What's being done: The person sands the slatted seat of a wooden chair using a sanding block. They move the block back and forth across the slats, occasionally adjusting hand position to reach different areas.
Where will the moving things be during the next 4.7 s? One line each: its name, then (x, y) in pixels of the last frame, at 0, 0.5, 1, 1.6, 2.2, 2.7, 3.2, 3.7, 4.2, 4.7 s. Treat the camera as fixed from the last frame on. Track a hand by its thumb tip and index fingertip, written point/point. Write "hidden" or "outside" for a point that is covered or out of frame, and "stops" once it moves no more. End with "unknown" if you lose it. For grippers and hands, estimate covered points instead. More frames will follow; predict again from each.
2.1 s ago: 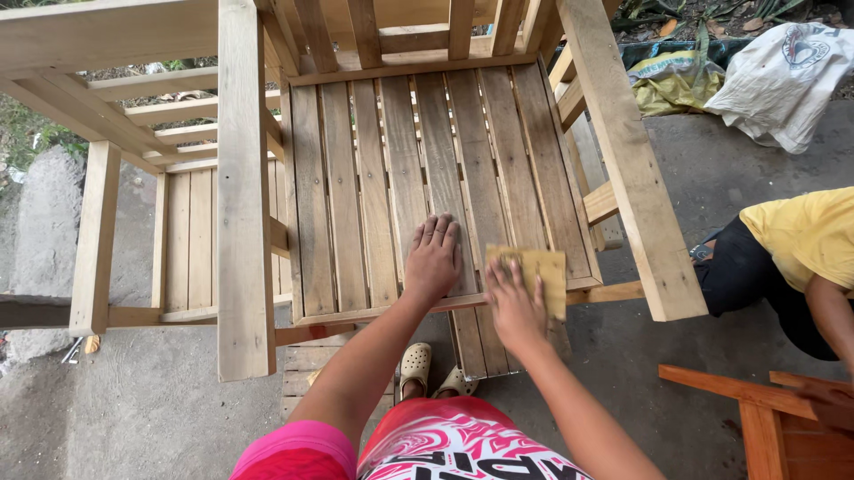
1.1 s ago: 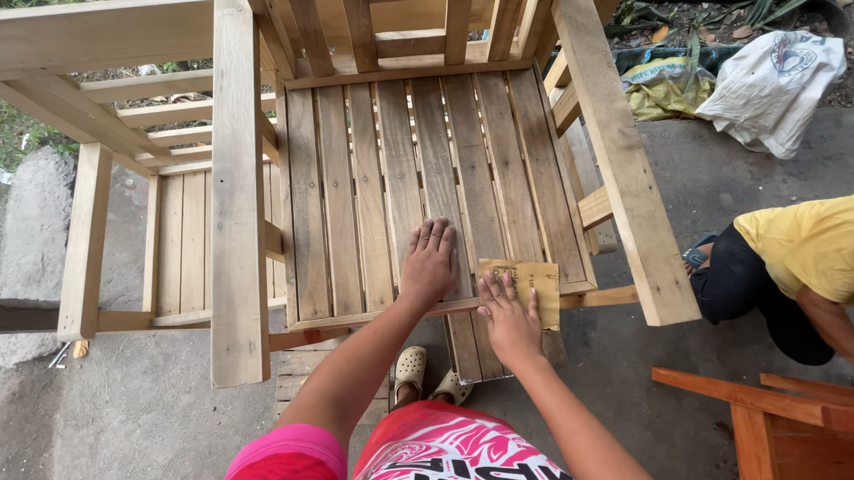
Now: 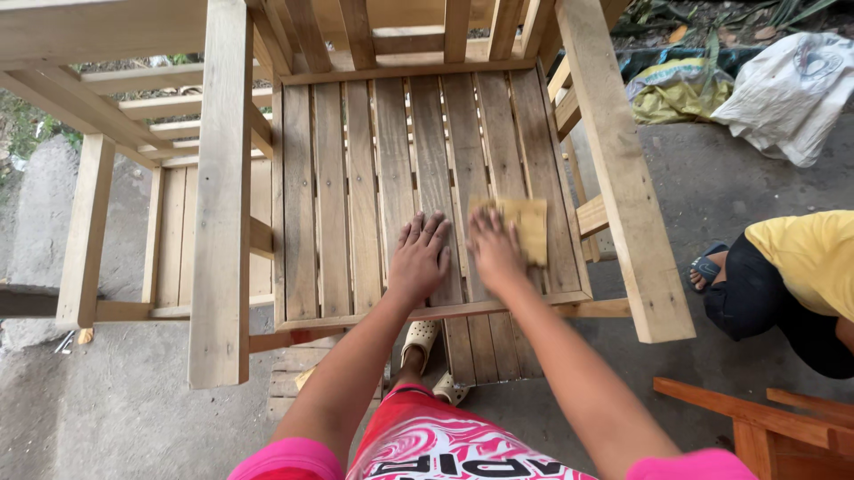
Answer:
yellow-brown sandpaper block: (508, 232) (521, 256) (523, 247) (527, 250) (520, 220) (511, 225) (507, 224) (509, 246) (515, 273) (511, 273)
left hand: (447, 250)/(444, 220) (459, 208)/(459, 183) (455, 215)/(456, 188) (442, 207)/(441, 179) stops
right hand: (462, 239)/(467, 209) (480, 263)/(483, 235) (481, 254)/(485, 226) (482, 256)/(485, 227) (478, 226)/(481, 199) (475, 241)/(474, 215) (470, 241)/(472, 213) (469, 258)/(473, 230) (474, 281)/(477, 251) (470, 282)/(472, 252)

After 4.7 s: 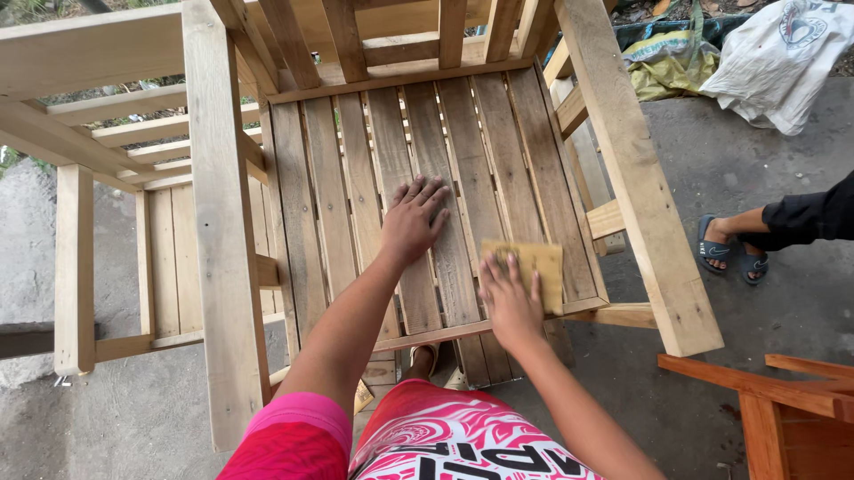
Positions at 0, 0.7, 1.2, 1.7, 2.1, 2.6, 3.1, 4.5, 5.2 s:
yellow-brown sandpaper block: (522, 277) (506, 235) (509, 248) (512, 246) (513, 238) (506, 224) (508, 225) (498, 187) (503, 208)
left hand: (445, 211)/(445, 187) (445, 211)/(445, 187) (445, 212)/(445, 188) (445, 212)/(444, 188) (445, 212)/(444, 188) (445, 212)/(444, 187) (451, 186)/(453, 164) (449, 186)/(442, 158) (449, 185)/(442, 159)
right hand: (481, 290)/(481, 259) (470, 254)/(467, 228) (471, 264)/(470, 237) (475, 261)/(474, 234) (475, 255)/(473, 228) (471, 243)/(468, 217) (470, 241)/(468, 213) (461, 204)/(461, 178) (463, 220)/(462, 192)

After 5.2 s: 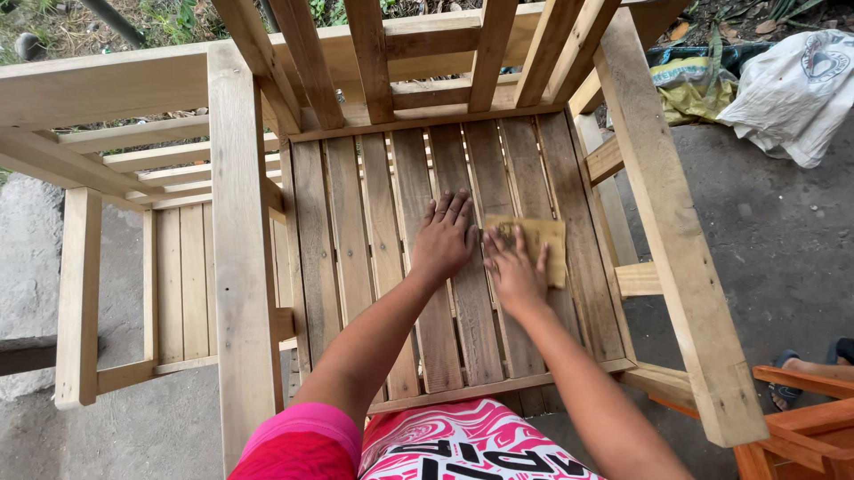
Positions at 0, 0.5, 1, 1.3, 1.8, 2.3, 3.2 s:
yellow-brown sandpaper block: (526, 251) (523, 240) (520, 234) (523, 254) (535, 258) (525, 229) (537, 257)
right hand: (484, 261)/(484, 231) (483, 251)/(482, 223) (480, 245)/(481, 223) (482, 264)/(482, 237) (493, 267)/(493, 237) (485, 241)/(484, 215) (498, 269)/(495, 238)

